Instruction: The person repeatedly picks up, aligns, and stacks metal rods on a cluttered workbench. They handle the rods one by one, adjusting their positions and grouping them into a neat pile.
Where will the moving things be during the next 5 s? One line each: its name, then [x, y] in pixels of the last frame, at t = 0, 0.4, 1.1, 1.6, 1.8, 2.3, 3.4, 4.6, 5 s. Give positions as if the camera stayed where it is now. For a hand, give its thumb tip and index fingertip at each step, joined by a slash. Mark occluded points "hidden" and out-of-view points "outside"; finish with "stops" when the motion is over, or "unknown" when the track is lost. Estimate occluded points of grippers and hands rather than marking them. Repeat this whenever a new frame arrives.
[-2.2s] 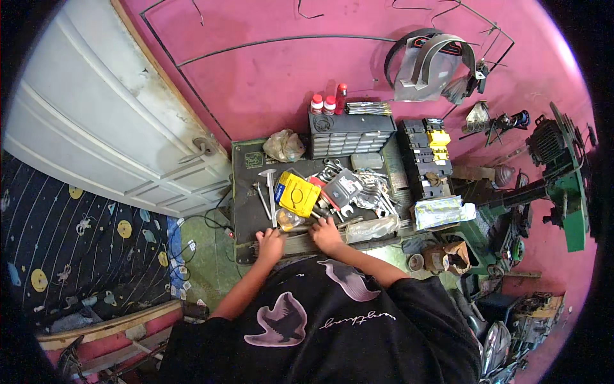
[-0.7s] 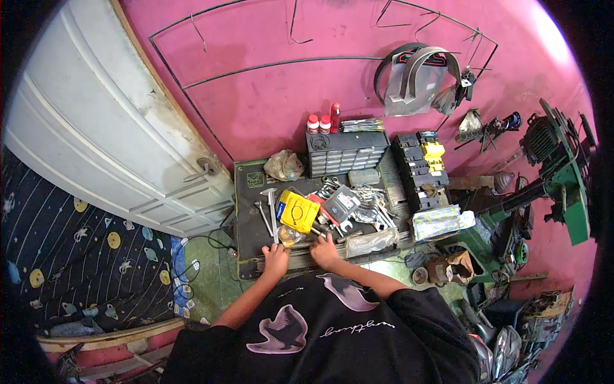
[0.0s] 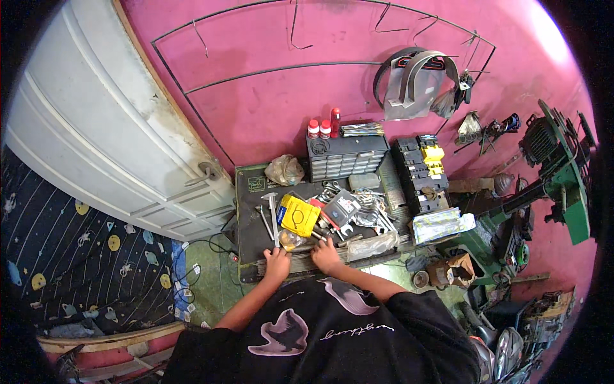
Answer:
bunch of gray welding rods: [301, 252] [302, 251] [272, 243] [257, 245] [259, 247] [333, 234] [394, 241] hidden hidden
left hand: [288, 259]/[288, 257] [286, 258]/[286, 257] [263, 250]/[263, 246] [266, 253]/[266, 246] [266, 255]/[266, 249] [299, 249]/[300, 247] [387, 245]/[389, 243] [295, 263]/[294, 258] [294, 261]/[294, 258]
right hand: [315, 255]/[318, 253] [317, 252]/[318, 251] [286, 244]/[281, 236] [255, 246]/[252, 239] [259, 249]/[256, 240] [370, 213]/[369, 217] [418, 232]/[415, 241] [321, 250]/[319, 246] [318, 256]/[317, 254]

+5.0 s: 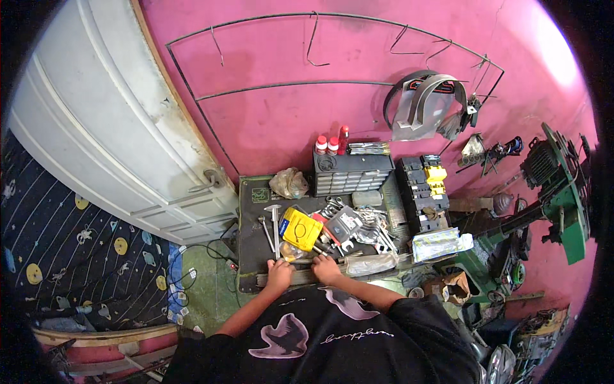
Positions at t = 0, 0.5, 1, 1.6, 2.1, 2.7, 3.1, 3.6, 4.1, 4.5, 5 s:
bunch of gray welding rods: [302, 271] [302, 268] [299, 267] [299, 266] [298, 267] [300, 266] [296, 263] [274, 256] [261, 261] [312, 246] [424, 252]
left hand: [293, 273]/[293, 271] [293, 274]/[292, 270] [290, 274]/[289, 274] [289, 271]/[288, 272] [290, 271]/[289, 271] [287, 271]/[287, 271] [283, 269]/[285, 269] [264, 263]/[263, 259] [268, 263]/[268, 258] [284, 263]/[284, 259] [347, 265]/[347, 262]
right hand: [316, 270]/[316, 268] [313, 270]/[314, 268] [310, 270]/[312, 268] [312, 269]/[314, 268] [307, 268]/[309, 264] [311, 269]/[314, 269] [309, 262]/[307, 259] [289, 259]/[283, 252] [265, 266]/[261, 260] [341, 229]/[338, 231] [462, 257]/[458, 255]

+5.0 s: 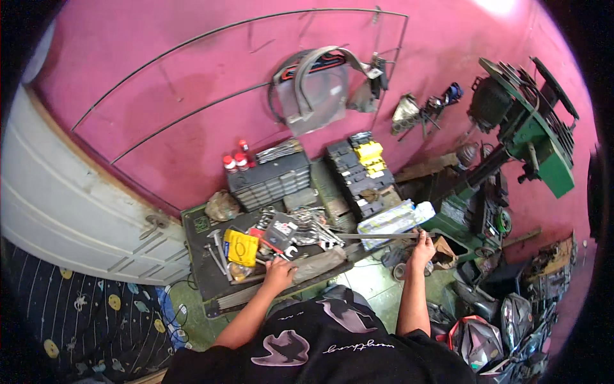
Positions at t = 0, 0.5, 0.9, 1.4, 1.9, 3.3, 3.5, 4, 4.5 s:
bunch of gray welding rods: [377, 236] [380, 240] [371, 239] [363, 240] [360, 245] [356, 244] [360, 241] [343, 249] [322, 265]
left hand: [296, 270]/[296, 267] [330, 256]/[338, 250] [325, 254]/[332, 246] [325, 255]/[321, 246] [330, 258]/[326, 250] [331, 255]/[332, 251] [332, 255]/[332, 252] [341, 252]/[338, 249] [332, 259]/[330, 252]
right hand: [421, 231]/[416, 230] [420, 228]/[415, 230] [410, 219]/[406, 222] [401, 224]/[399, 230] [397, 222]/[393, 225] [392, 218]/[387, 220] [396, 215]/[393, 220] [364, 232]/[366, 241] [347, 244]/[347, 250]

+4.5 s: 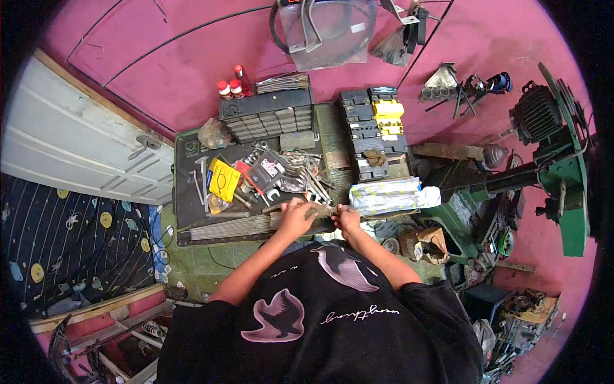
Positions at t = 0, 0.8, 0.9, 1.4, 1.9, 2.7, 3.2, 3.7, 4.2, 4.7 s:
bunch of gray welding rods: hidden hidden hidden [240, 228] [235, 222] [236, 222] [235, 220] [235, 220] [231, 218] [199, 201]
plastic sleeve of welding rods: [299, 217] [305, 219] [304, 220] [286, 218] stops
left hand: [315, 215]/[315, 207] [225, 235]/[222, 224] [225, 236]/[222, 225] [228, 230]/[226, 225] [222, 225]/[224, 223] [223, 227]/[223, 226] [223, 226]/[223, 227] [223, 226]/[224, 226] [217, 225]/[220, 223] [198, 217]/[198, 211]
right hand: [338, 203]/[337, 209] [346, 204]/[351, 215] [343, 208]/[354, 217] [252, 223]/[250, 220] [246, 225]/[248, 223] [245, 224]/[247, 221] [245, 222]/[248, 220] [245, 223]/[250, 222] [244, 217]/[246, 215] [194, 208]/[190, 174]

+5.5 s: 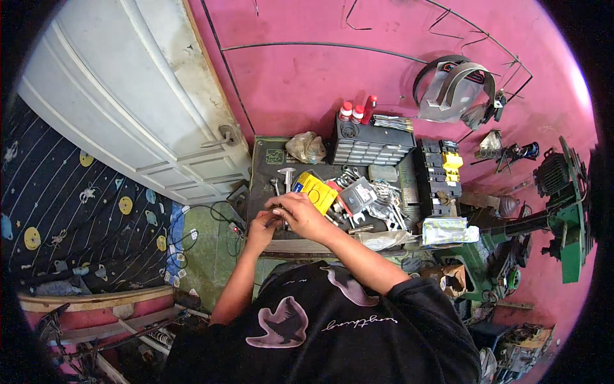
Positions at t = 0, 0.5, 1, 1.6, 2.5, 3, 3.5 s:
bunch of gray welding rods: [277, 211] [296, 215] [391, 238] [439, 251] [420, 239] [419, 237] [381, 240]
left hand: [281, 222]/[280, 215] [289, 222]/[290, 216] [349, 239]/[349, 237] [395, 237]/[403, 233] [387, 233]/[391, 231] [392, 234]/[396, 234] [402, 238]/[402, 236]
right hand: [276, 212]/[271, 204] [309, 204]/[306, 202] [431, 235]/[425, 233] [472, 260]/[469, 259] [455, 232]/[450, 234] [452, 230]/[447, 231] [403, 232]/[399, 235]

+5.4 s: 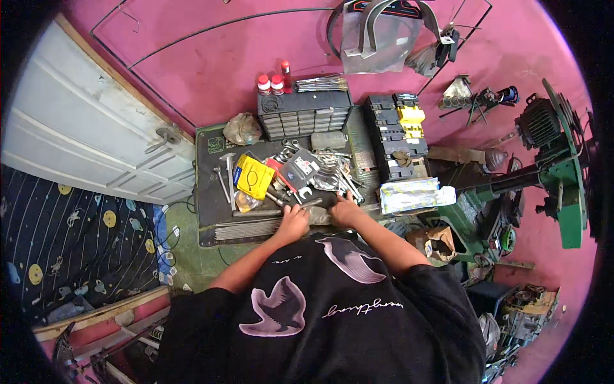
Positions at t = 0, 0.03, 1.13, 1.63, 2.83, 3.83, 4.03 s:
plastic sleeve of welding rods: [321, 215] [321, 215] [339, 204] [348, 204] [342, 205] [324, 198] [324, 200]
left hand: [306, 223]/[306, 217] [307, 223]/[306, 217] [330, 219]/[332, 210] [338, 216]/[339, 209] [326, 215]/[326, 210] [295, 209]/[292, 199] [284, 218]/[276, 207]
right hand: [336, 220]/[337, 215] [337, 218]/[337, 214] [341, 211]/[345, 203] [357, 205]/[363, 204] [353, 206]/[357, 202] [341, 201]/[337, 190] [325, 213]/[320, 203]

